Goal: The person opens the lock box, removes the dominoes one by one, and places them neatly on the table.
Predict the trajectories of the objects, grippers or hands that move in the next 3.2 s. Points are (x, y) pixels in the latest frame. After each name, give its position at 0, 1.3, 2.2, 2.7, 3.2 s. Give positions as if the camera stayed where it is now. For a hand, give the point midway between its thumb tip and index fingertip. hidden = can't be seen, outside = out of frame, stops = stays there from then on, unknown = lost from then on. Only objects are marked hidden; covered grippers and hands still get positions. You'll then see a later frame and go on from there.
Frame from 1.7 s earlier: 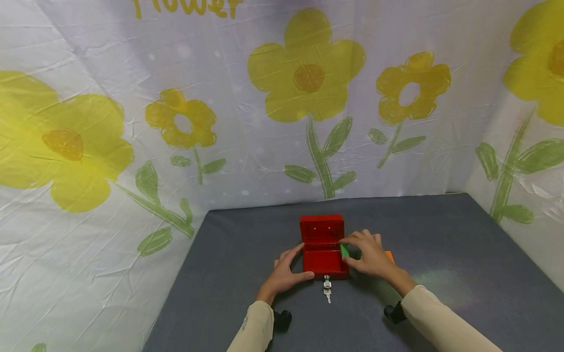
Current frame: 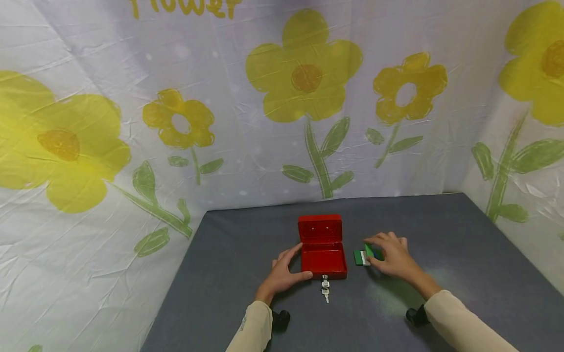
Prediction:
green domino: (369, 251) (386, 255) (395, 256) stops
right hand: (359, 249) (377, 251) (386, 253) (385, 257) (383, 257)

